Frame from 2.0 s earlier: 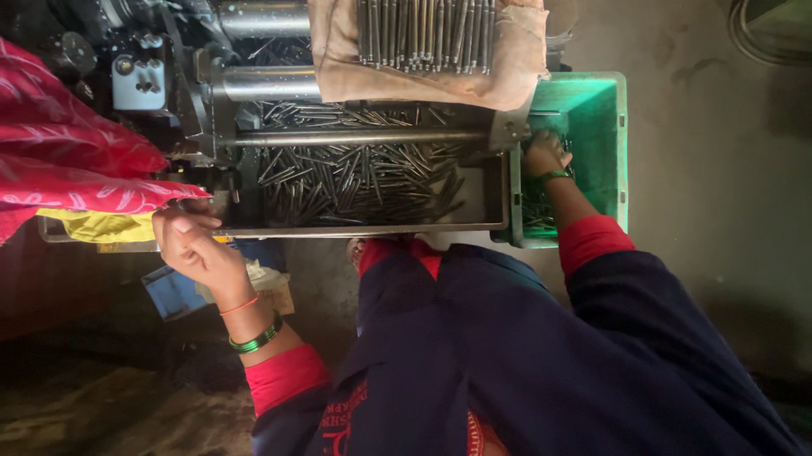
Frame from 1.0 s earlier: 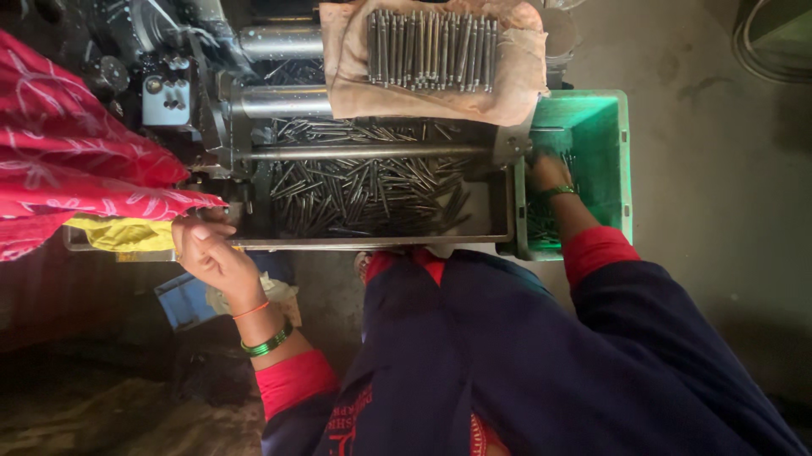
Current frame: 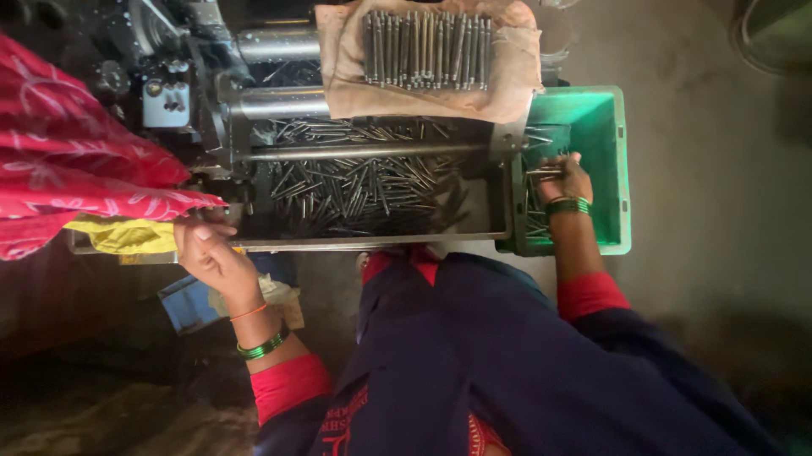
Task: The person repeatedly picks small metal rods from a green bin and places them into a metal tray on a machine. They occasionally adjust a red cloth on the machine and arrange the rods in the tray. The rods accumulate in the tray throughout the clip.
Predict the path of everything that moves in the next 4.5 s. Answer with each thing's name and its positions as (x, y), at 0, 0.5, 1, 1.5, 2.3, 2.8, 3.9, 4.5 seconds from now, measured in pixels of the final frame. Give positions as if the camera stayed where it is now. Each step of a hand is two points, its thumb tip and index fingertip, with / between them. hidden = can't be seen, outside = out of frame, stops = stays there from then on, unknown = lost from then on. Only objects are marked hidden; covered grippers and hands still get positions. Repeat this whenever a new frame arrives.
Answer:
handful of small metal rods: (547, 174) (537, 169) (484, 11) hidden hidden hidden hidden hidden
single small metal rod: hidden hidden hidden hidden hidden hidden (333, 62) (245, 102)
left hand: (202, 226)/(227, 234) (197, 222)/(228, 229) (191, 222)/(218, 230) (189, 221)/(210, 231) (187, 225)/(205, 234) (190, 228)/(207, 236) (192, 229)/(207, 236) (200, 232)/(211, 242)
right hand: (584, 146)/(571, 150) (555, 142)/(551, 144) (482, 31)/(481, 5) (358, 48)/(333, 59) (356, 82)/outside (370, 86)/outside (329, 76)/(327, 68) (240, 90)/(236, 90)

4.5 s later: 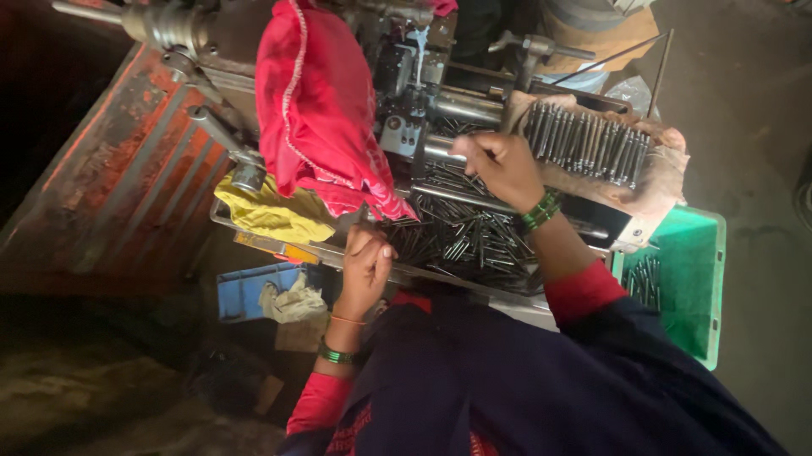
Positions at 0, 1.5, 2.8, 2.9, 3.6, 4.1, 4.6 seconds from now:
single small metal rod: (457, 155) (419, 81) (424, 85) (424, 86) hidden hidden hidden
right hand: (460, 146)/(451, 144) (415, 85)/(415, 79) (453, 90)/(442, 80) (447, 91)/(439, 76) (434, 117)/(425, 84) stops

